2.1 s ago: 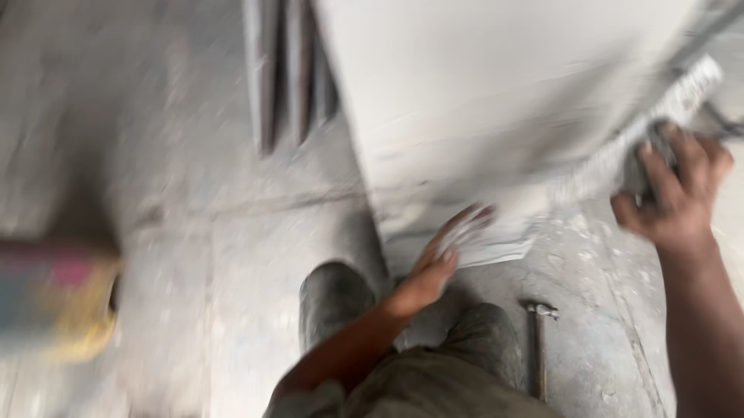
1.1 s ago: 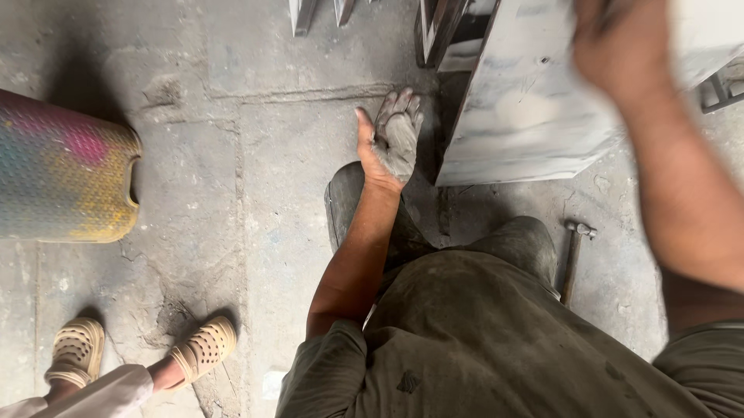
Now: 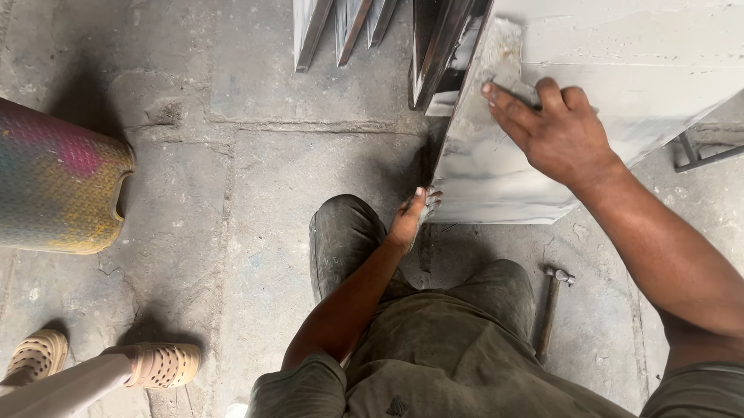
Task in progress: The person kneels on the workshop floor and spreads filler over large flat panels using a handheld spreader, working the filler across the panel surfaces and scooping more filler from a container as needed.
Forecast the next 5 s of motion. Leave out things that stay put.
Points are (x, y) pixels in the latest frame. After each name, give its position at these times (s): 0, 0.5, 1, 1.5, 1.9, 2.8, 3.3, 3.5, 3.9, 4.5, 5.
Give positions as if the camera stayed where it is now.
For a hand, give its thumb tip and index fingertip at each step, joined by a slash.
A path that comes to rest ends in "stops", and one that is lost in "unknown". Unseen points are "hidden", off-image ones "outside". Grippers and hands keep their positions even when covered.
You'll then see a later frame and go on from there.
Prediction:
wide metal filler spreader: (491, 88) (695, 106) (719, 76) outside outside (522, 222) (502, 230) (499, 170) (496, 138) outside outside
left hand: (420, 187)/(436, 186) (438, 199)/(456, 200) (441, 195)/(463, 197) (451, 187)/(473, 196) (453, 188)/(472, 196) (417, 140)/(472, 122) (411, 132)/(486, 117) (438, 144)/(506, 137) (319, 128)/(376, 93) (433, 197)/(482, 198) (517, 175)/(545, 157)
right hand: (524, 118)/(498, 106) (682, 144)/(680, 107) (718, 148)/(707, 107) outside outside (506, 266)/(496, 231) (523, 265)/(512, 223) (518, 214)/(511, 170) (524, 169)/(490, 145) outside outside

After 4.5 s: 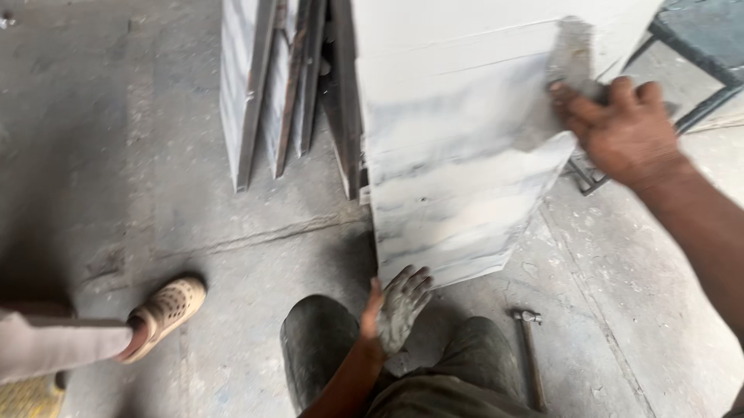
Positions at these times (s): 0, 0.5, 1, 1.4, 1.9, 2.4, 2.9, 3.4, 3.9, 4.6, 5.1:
wide metal filler spreader: (564, 86) (627, 206) (499, 353) (410, 288) (497, 320) (477, 289) (485, 274) (442, 167) (312, 224) (465, 305) (429, 300)
left hand: (370, 279)/(416, 266) (426, 247)/(449, 223) (429, 195)/(475, 183) (338, 265)/(406, 241) (326, 258)/(413, 234) (399, 257)/(437, 224) (339, 252)/(389, 253) (342, 286)/(362, 279) (274, 301)/(307, 273) (393, 208)/(439, 198) (352, 212)/(407, 193)
right hand: (581, 127)/(554, 101) (612, 235)/(600, 199) (545, 363)/(514, 321) (447, 315)/(419, 279) (496, 358)/(477, 334) (487, 325)/(475, 296) (517, 285)/(482, 260) (412, 173)/(461, 164) (322, 261)/(328, 221) (494, 318)/(467, 274) (463, 296)/(426, 274)

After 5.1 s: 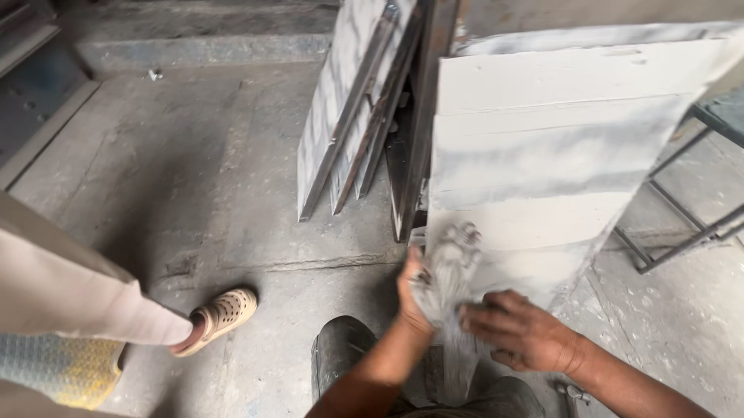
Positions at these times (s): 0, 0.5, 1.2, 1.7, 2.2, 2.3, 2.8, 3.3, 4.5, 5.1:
wide metal filler spreader: (460, 343) (459, 99) outside outside outside outside (400, 218) (515, 53) (465, 229) (480, 353)
left hand: (404, 243)/(453, 236) (410, 280)/(461, 268) (432, 294)/(470, 294) (416, 297)/(455, 295) (328, 303)/(368, 289) (321, 296)/(362, 279) (315, 173)/(341, 165) (356, 256)/(389, 248) (353, 293)/(381, 287) (458, 325)/(473, 313)
right hand: (495, 346)/(461, 315) (496, 135)/(461, 119) outside (729, 74)/outside (716, 73)/outside (688, 76)/(704, 66) (389, 249)/(411, 216) (485, 100)/(513, 100) (456, 265)/(468, 273) (499, 373)/(472, 346)

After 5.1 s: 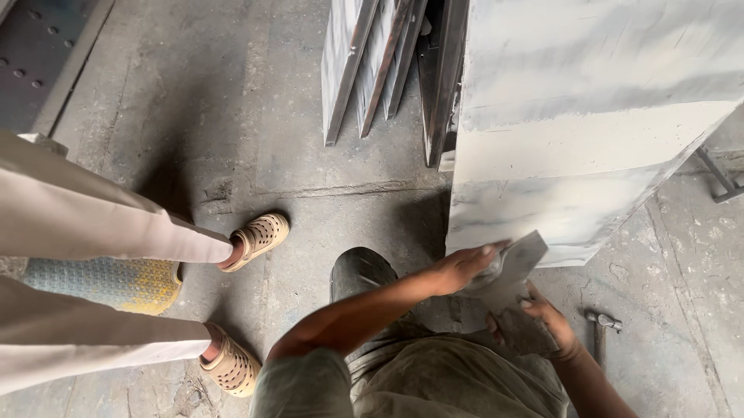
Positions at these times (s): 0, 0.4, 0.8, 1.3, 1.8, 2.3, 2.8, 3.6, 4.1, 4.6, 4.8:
wide metal filler spreader: (509, 281) (517, 210) (453, 272) (439, 277) (429, 281) (497, 273) (564, 232) outside (378, 160) (456, 267) (485, 174)
left hand: (487, 254)/(506, 242) (421, 179)/(488, 171) (366, 184)/(422, 164) (320, 210)/(369, 184) (339, 250)/(359, 237) (423, 225)/(464, 225) (491, 215)/(504, 234) (455, 220)/(489, 230) (320, 204)/(387, 182) (353, 185)/(406, 165) (328, 200)/(377, 172)
right hand: (527, 302)/(501, 273) (539, 269)/(525, 218) (486, 277)/(452, 251) unknown

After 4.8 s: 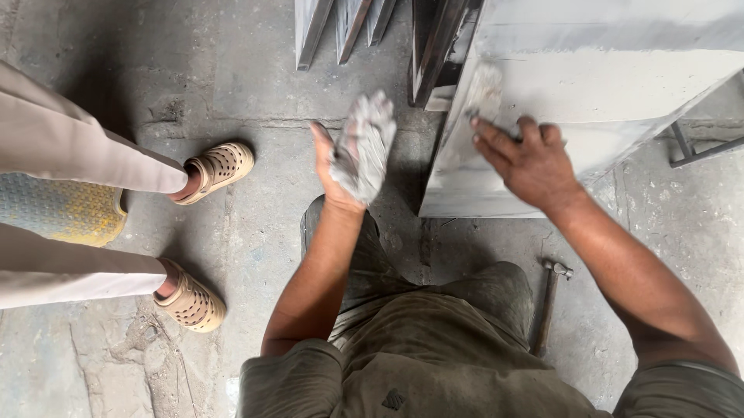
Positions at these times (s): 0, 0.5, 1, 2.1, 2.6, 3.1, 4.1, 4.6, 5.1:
wide metal filler spreader: (479, 114) (491, 97) (718, 113) (549, 188) (491, 219) (668, 104) (628, 202) (540, 255) (499, 229)
left hand: (307, 124)/(367, 97) (419, 172)/(460, 179) (458, 194)/(486, 208) (464, 155)/(530, 159) (484, 97)/(549, 89) (425, 159)/(471, 161) (386, 189)/(422, 190) (431, 167)/(504, 167) (473, 189)/(504, 187)
right hand: (502, 157)/(476, 146) (514, 141)/(498, 123) (711, 152)/(710, 131) (560, 247)/(574, 197) (513, 236)/(505, 209) (641, 118)/(653, 122) (629, 215)/(643, 176) (589, 271)/(537, 241) (517, 249)/(517, 226)

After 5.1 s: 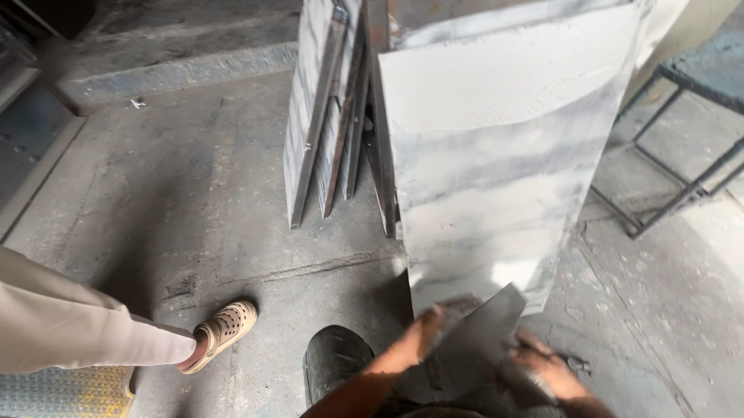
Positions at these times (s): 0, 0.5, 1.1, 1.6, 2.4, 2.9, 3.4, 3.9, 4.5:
wide metal filler spreader: (488, 334) (454, 269) (432, 195) (415, 99) (717, 62) (492, 343) (498, 253) (595, 192) (565, 65)
left hand: (434, 301)/(468, 293) (382, 259)/(439, 240) (283, 276)/(328, 235) (391, 308)/(432, 302) (420, 299)/(457, 293) (475, 257)/(502, 256) (445, 242)/(501, 237) (334, 230)/(392, 189) (334, 300)/(376, 282)
right hand: (509, 350)/(505, 327) (483, 313)/(460, 271) (480, 222)/(433, 219) (453, 132)/(422, 126) (725, 114)/(695, 92) (516, 347)/(491, 323) (517, 286)/(502, 244) (589, 191)/(587, 165) (531, 90)/(560, 68)

